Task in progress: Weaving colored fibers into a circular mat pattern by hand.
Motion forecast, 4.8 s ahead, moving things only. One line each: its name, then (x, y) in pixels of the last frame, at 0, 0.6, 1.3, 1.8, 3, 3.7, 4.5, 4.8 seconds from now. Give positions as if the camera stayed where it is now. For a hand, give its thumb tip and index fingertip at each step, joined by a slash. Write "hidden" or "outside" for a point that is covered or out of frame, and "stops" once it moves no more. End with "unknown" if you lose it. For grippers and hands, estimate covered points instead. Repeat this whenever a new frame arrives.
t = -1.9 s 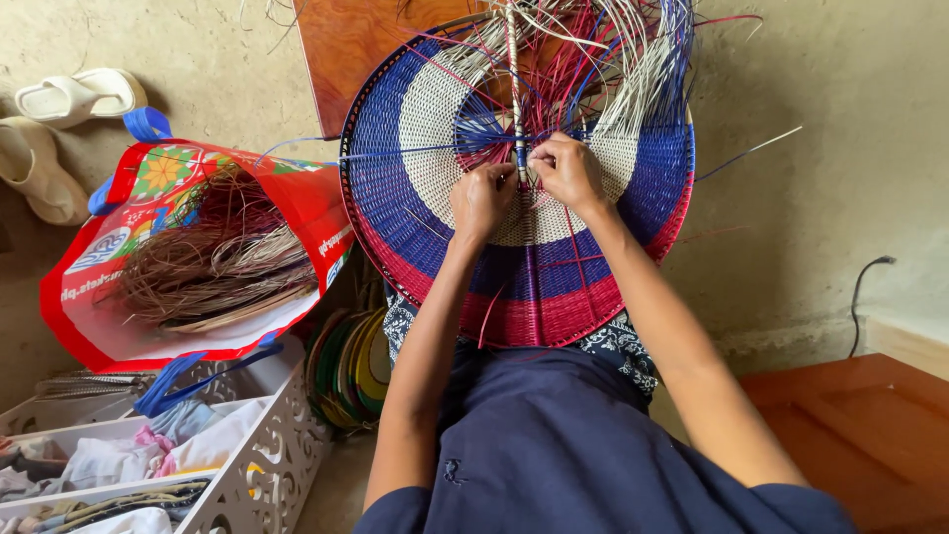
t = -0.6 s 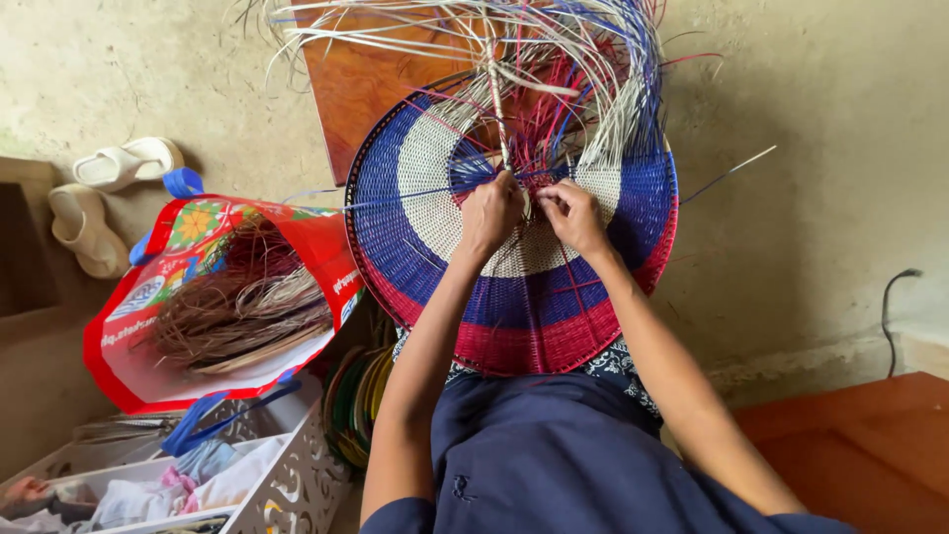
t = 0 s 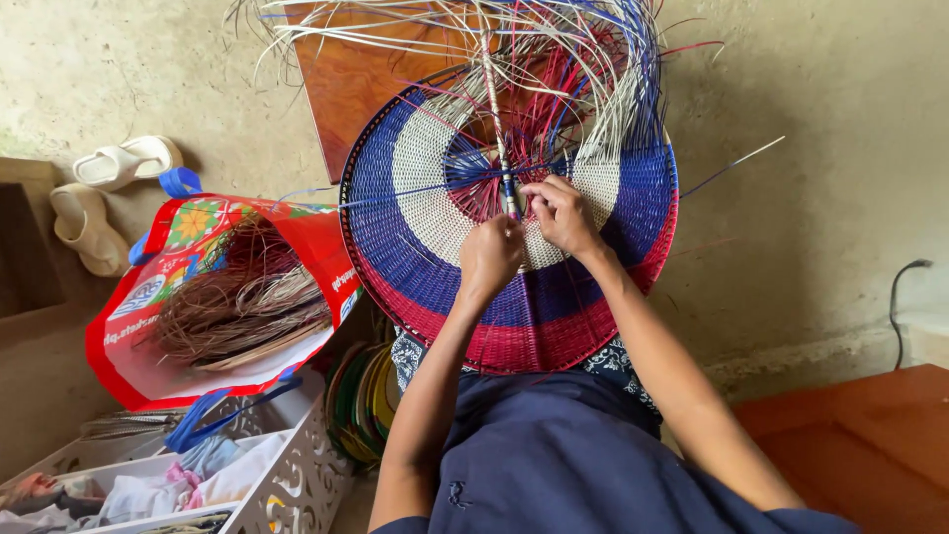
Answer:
left hand: (523, 232)/(522, 233) (537, 248)/(530, 258) (511, 203)/(504, 200) (509, 202)/(503, 200) (456, 237)/(455, 231) (456, 237)/(455, 232) (388, 291)/(388, 277) (383, 287)/(384, 276)
right hand: (529, 203)/(520, 193) (524, 194)/(524, 194) (581, 165)/(574, 158) (541, 184)/(536, 179) (524, 191)/(526, 176) (767, 233)/(708, 239) (686, 206)/(686, 201) (705, 211)/(710, 202)

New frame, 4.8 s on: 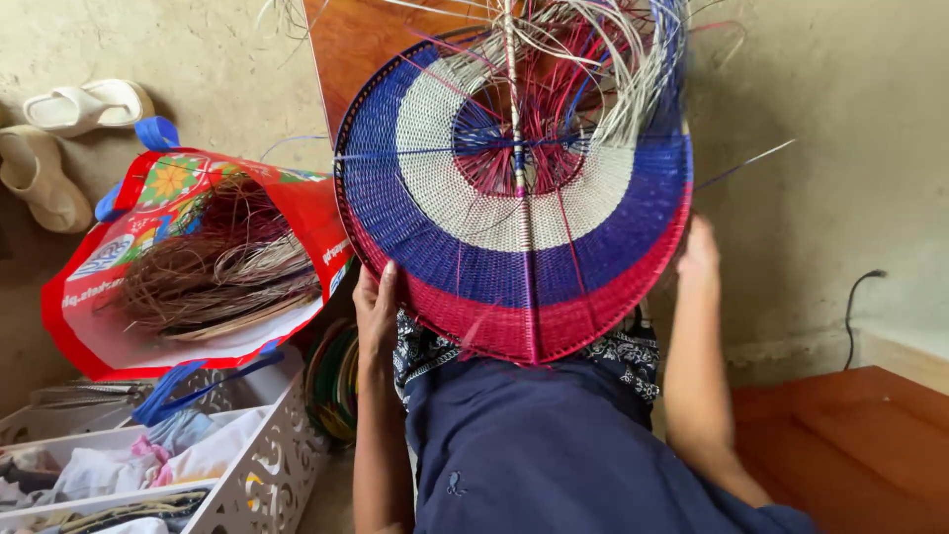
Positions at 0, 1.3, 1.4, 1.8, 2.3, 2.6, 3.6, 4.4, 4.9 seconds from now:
round red, blue and cream woven mat: (516, 181) (489, 186) (489, 189) (489, 190) (494, 193) stops
left hand: (389, 265)/(390, 253) (358, 299)/(384, 306) (364, 309)/(387, 316) (425, 307)/(436, 317) (423, 354)/(427, 364) (374, 383)/(374, 383) (509, 207)/(500, 206) (501, 194)/(500, 184) (498, 182)/(501, 175)
right hand: (709, 210)/(714, 202) (524, 202)/(538, 205) (526, 204)/(538, 208) (527, 206)/(538, 207) (518, 197)/(530, 199) (505, 197)/(515, 197) (524, 202)/(515, 187) (589, 162)/(579, 171) (522, 176)/(520, 169)

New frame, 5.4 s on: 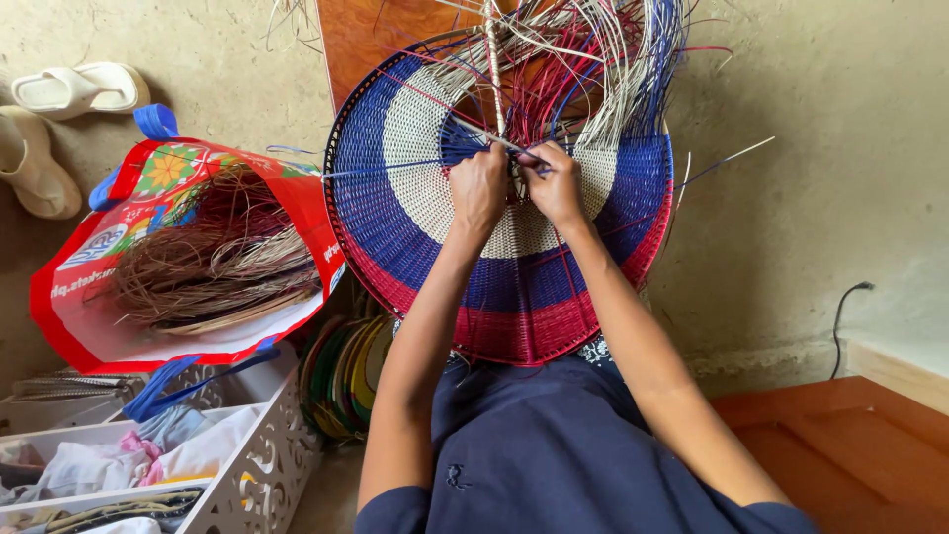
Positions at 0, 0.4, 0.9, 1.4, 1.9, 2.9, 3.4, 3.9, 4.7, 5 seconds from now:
left hand: (498, 162)/(499, 160) (496, 168)/(494, 162) (507, 195)/(497, 191) (495, 199)/(493, 191) (502, 196)/(501, 190) (503, 195)/(497, 192) (508, 191)/(504, 186) (512, 199)/(501, 196) (519, 207)/(520, 205) (529, 209)/(525, 209)
right hand: (523, 164)/(520, 158) (593, 155)/(593, 152) (539, 153)/(519, 145) (521, 188)/(524, 187) (517, 186)/(519, 185) (544, 159)/(547, 150) (514, 184)/(514, 181) (528, 173)/(531, 163) (530, 186)/(531, 181) (525, 189)/(526, 182)

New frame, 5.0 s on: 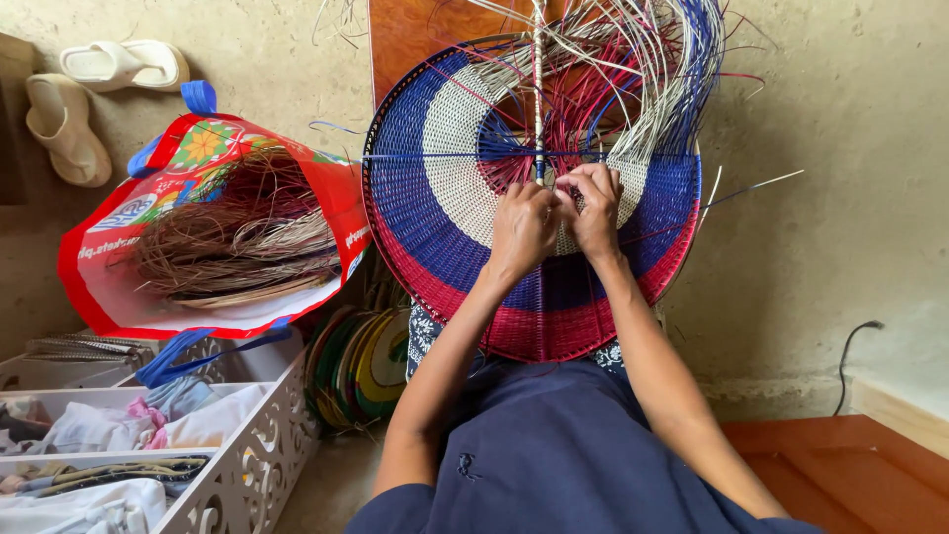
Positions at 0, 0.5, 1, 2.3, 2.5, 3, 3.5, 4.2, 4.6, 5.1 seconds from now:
left hand: (558, 209)/(554, 209) (589, 246)/(583, 248) (539, 194)/(540, 190) (543, 197)/(541, 207) (535, 189)/(537, 189) (536, 189)/(539, 178) (536, 188)/(539, 180) (533, 187)/(540, 177) (540, 193)/(546, 184) (533, 188)/(537, 182)
right hand: (555, 189)/(557, 184) (552, 181)/(556, 182) (544, 178)/(548, 182) (560, 174)/(563, 173) (555, 176)/(558, 176) (610, 154)/(608, 157) (552, 179)/(548, 172) (545, 181)/(542, 181) stops

